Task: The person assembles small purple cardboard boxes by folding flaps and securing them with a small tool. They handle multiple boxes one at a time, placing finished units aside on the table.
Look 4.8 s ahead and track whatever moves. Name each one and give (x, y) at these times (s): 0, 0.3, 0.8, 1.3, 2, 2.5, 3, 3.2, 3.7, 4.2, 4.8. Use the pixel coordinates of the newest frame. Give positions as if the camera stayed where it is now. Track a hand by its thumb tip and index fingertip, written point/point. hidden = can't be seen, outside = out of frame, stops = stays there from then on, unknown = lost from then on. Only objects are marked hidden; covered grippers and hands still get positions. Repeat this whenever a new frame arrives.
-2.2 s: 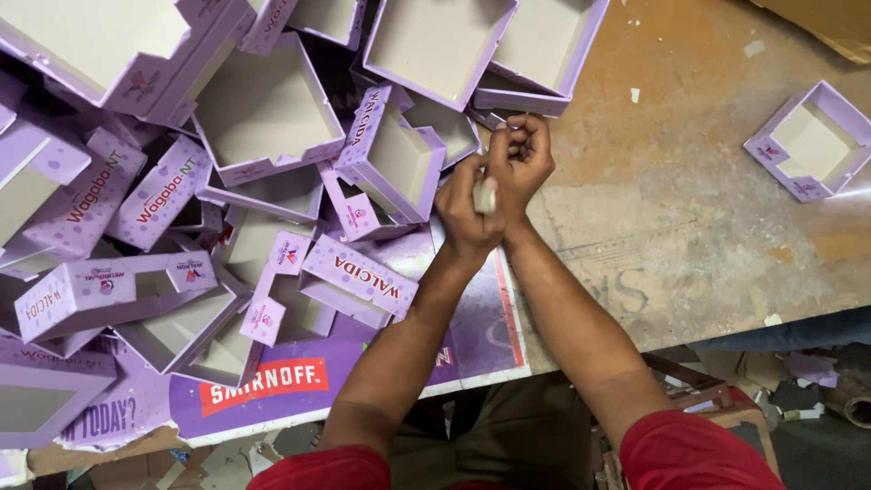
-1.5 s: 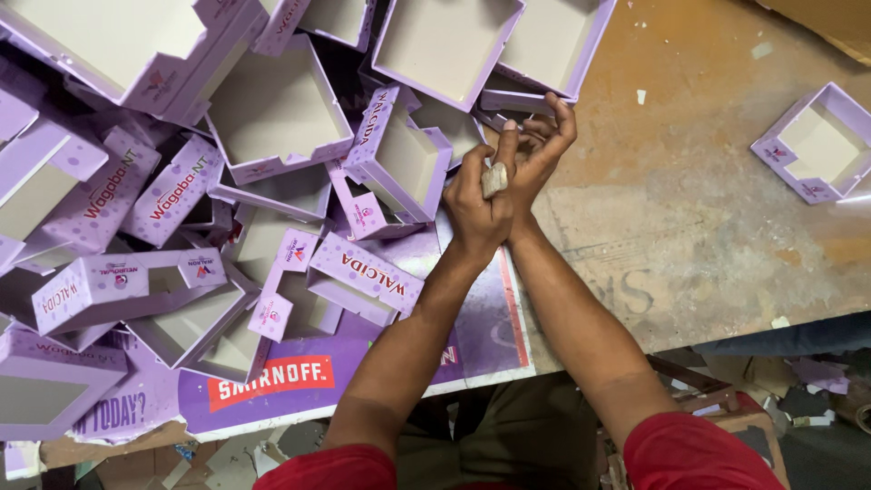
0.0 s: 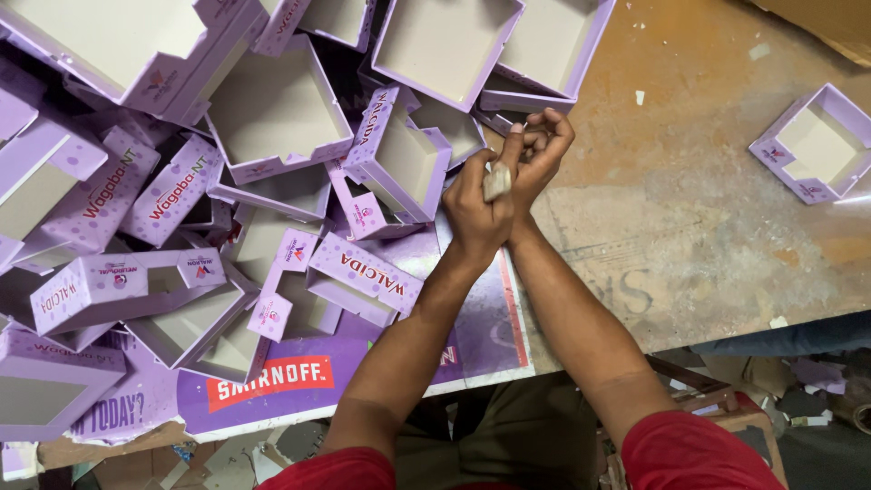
flat tape-wrapped creasing tool: (497, 181) (493, 175) (501, 181) (506, 171) (509, 169) (520, 182) (508, 180) (499, 175) (516, 168) (483, 181) (480, 322)
purple Wagaba-NT box: hidden hidden hidden hidden (829, 148) (829, 148) (829, 148) (829, 148) (829, 147) (542, 267) (530, 324)
purple Walcida box: (338, 282) (338, 282) (338, 282) (338, 282) (338, 282) (338, 282) (338, 282) (338, 282) (338, 282) (338, 282) (366, 263)
left hand: (497, 174)/(492, 152) (495, 168)/(490, 151) (505, 168)/(496, 152) (509, 169)/(498, 149) (509, 165)/(500, 153) (523, 169)/(508, 156) (509, 170)/(490, 145) (504, 168)/(486, 147) (513, 167)/(495, 147) (501, 168)/(496, 169) (502, 332)/(460, 303)
right hand: (519, 126)/(545, 110) (518, 128)/(541, 113) (523, 126)/(541, 115) (522, 125)/(540, 115) (522, 127)/(538, 117) (529, 127)/(540, 116) (571, 133)/(580, 130) (672, 136)/(711, 136) (816, 149)/(834, 150) (583, 273)/(559, 251) (540, 341)/(525, 306)

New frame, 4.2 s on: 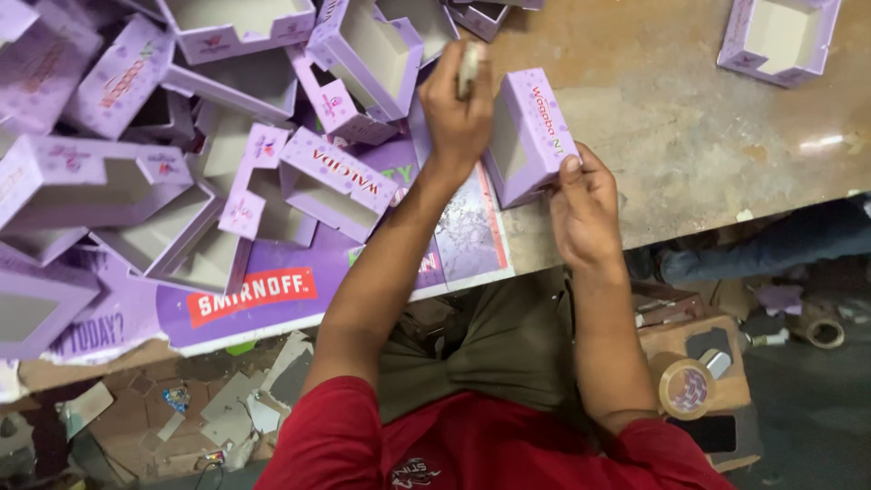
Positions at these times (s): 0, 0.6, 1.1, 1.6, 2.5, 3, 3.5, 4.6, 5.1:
flat tape-wrapped creasing tool: (468, 71) (471, 208) (429, 305) (368, 278) (261, 232) outside hidden (373, 229) (292, 267)
purple Wagaba-NT box: (531, 136) (520, 201) (509, 221) (457, 245) (428, 241) (424, 247) (421, 238) (388, 265) (356, 268)
purple Walcida box: (308, 184) (352, 169) (343, 185) (257, 180) (257, 180) outside hidden hidden hidden
left hand: (486, 53)/(480, 57) (493, 217)/(449, 189) (393, 316)/(404, 294) outside (264, 249)/(197, 194) outside outside (364, 247)/(368, 210) (348, 273)/(292, 225)
right hand: (572, 157)/(548, 141) (531, 231)/(515, 203) (530, 235)/(517, 213) (496, 242)/(487, 228) (478, 239)/(472, 229) (474, 241)/(468, 231) (472, 234)/(467, 225) (416, 270)/(397, 247) (406, 293)/(394, 283)

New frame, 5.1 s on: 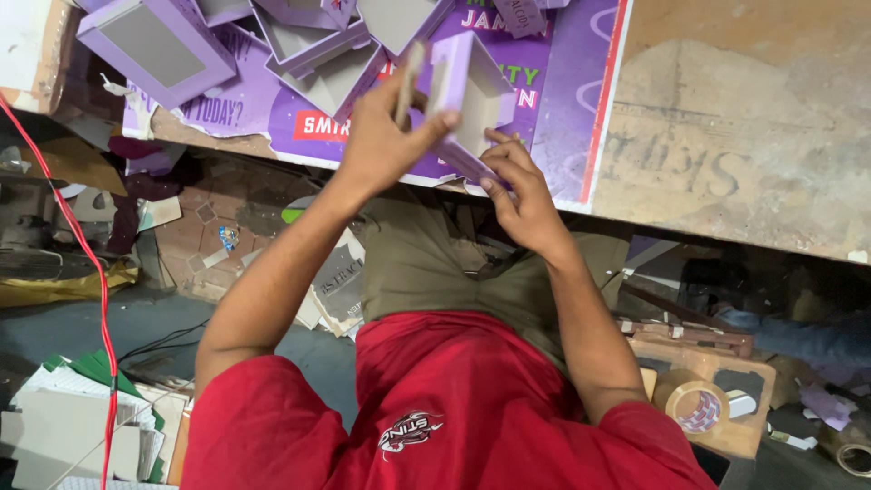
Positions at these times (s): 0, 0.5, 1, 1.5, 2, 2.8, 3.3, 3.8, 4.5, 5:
flat tape-wrapped creasing tool: (408, 84) (465, 94) (521, 56) (491, 65) (453, 47) (433, 94) (391, 86) (467, 174) (428, 100) hidden
purple Wagaba-NT box: (467, 106) (492, 116) (505, 122) (482, 121) (468, 109) (488, 111) (482, 116) (474, 124) (465, 93) (464, 94)
left hand: (455, 110)/(425, 47) (475, 116)/(450, 45) (518, 70)/(516, 34) (485, 86)/(487, 53) (444, 61)/(445, 34) (428, 110)/(428, 81) (389, 97)/(386, 71) (454, 189)/(457, 158) (405, 126)/(413, 89) (447, 164)/(460, 131)
right hand: (483, 178)/(477, 163) (499, 155)/(491, 133) (514, 151)/(499, 127) (495, 150)/(484, 122) (479, 152)/(470, 130) (461, 176)/(470, 169) (452, 185)/(469, 172) (452, 181)/(531, 108) (499, 173)/(467, 139) (476, 140)/(470, 117)

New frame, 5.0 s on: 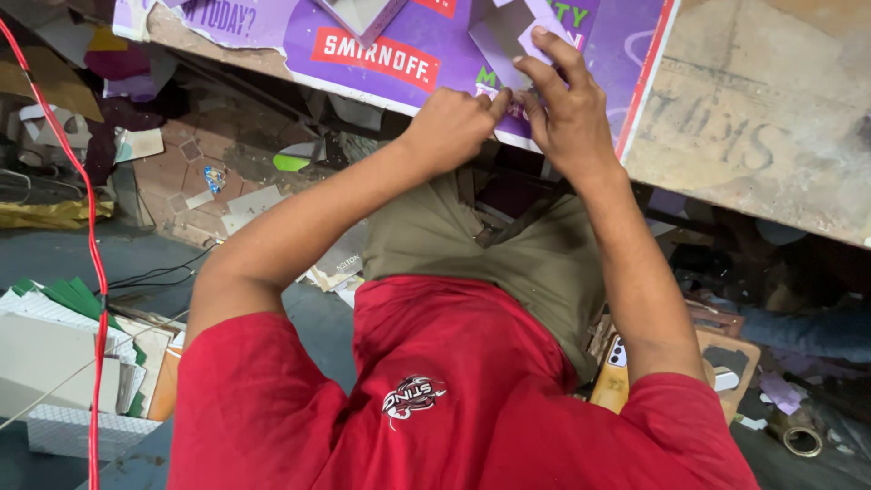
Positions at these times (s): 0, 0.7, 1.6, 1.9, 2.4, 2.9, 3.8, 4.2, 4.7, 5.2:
flat tape-wrapped creasing tool: hidden hidden (466, 15) (478, 97) hidden hidden outside outside outside outside
purple Wagaba-NT box: (517, 38) (522, 38) (518, 28) (459, 32) hidden hidden hidden hidden hidden hidden
left hand: (479, 120)/(498, 85) (468, 59)/(481, 26) (446, 42)/(443, 25) (466, 112)/(460, 94) outside unknown
right hand: (520, 92)/(521, 64) (526, 88)/(524, 62) (524, 71)/(554, 32) (528, 24)/(523, 7) outside/(488, 17) (499, 3)/(495, 18) (503, 8)/(505, 11) outside outside/(508, 0) (505, 5)/(501, 1)

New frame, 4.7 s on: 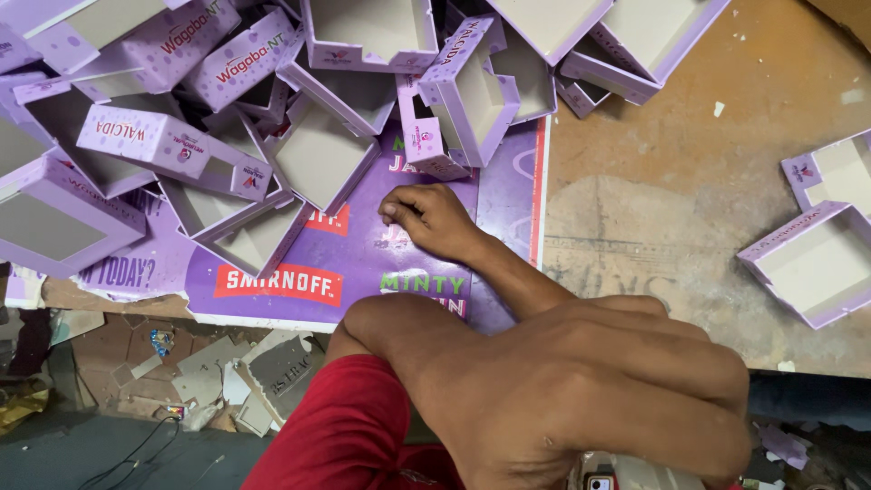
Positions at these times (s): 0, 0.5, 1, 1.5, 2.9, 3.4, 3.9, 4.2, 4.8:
flat tape-wrapped creasing tool: (653, 474) (649, 464) (647, 457) (648, 454) (642, 445) (624, 442) (615, 440) (615, 444) (581, 403)
left hand: outside/(711, 438) outside/(711, 436) outside/(710, 432) outside/(711, 433) outside/(709, 414) (587, 471)/(688, 393) (546, 460)/(651, 385) (551, 458)/(652, 387) (643, 431)/(663, 366)
right hand: (385, 211)/(383, 211) (379, 221)/(376, 215) (374, 223)/(377, 220) (369, 230)/(375, 224) (376, 222)/(376, 216) (380, 211)/(374, 211) (374, 225)/(375, 218) (379, 217)/(376, 212) (656, 174)/(655, 174)

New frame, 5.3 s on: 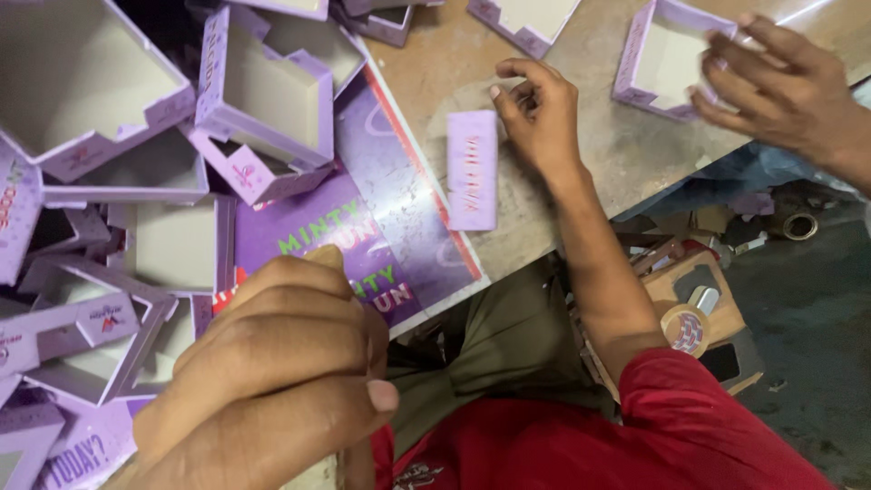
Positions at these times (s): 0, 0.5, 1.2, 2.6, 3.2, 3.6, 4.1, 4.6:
flat tape-wrapped creasing tool: (316, 456) (279, 309) outside (373, 181) (386, 243) (393, 276) (398, 261) (370, 304)
purple Walcida box: (472, 170) (390, 203) (285, 409) (409, 248) (402, 296) (404, 291) (393, 279) (377, 327)
left hand: (407, 407)/(381, 387) (384, 394)/(340, 434) outside (366, 209)/(347, 191) (375, 244)/(375, 237) (386, 276)/(387, 275) (390, 263)/(392, 262) (354, 293)/(351, 278)
right hand: (502, 85)/(505, 65) (402, 257)/(378, 169) (448, 161)/(463, 118) (386, 249)/(385, 243) (416, 265)/(396, 260) (435, 251)/(421, 253) (439, 235)/(426, 236) (389, 266)/(390, 192)

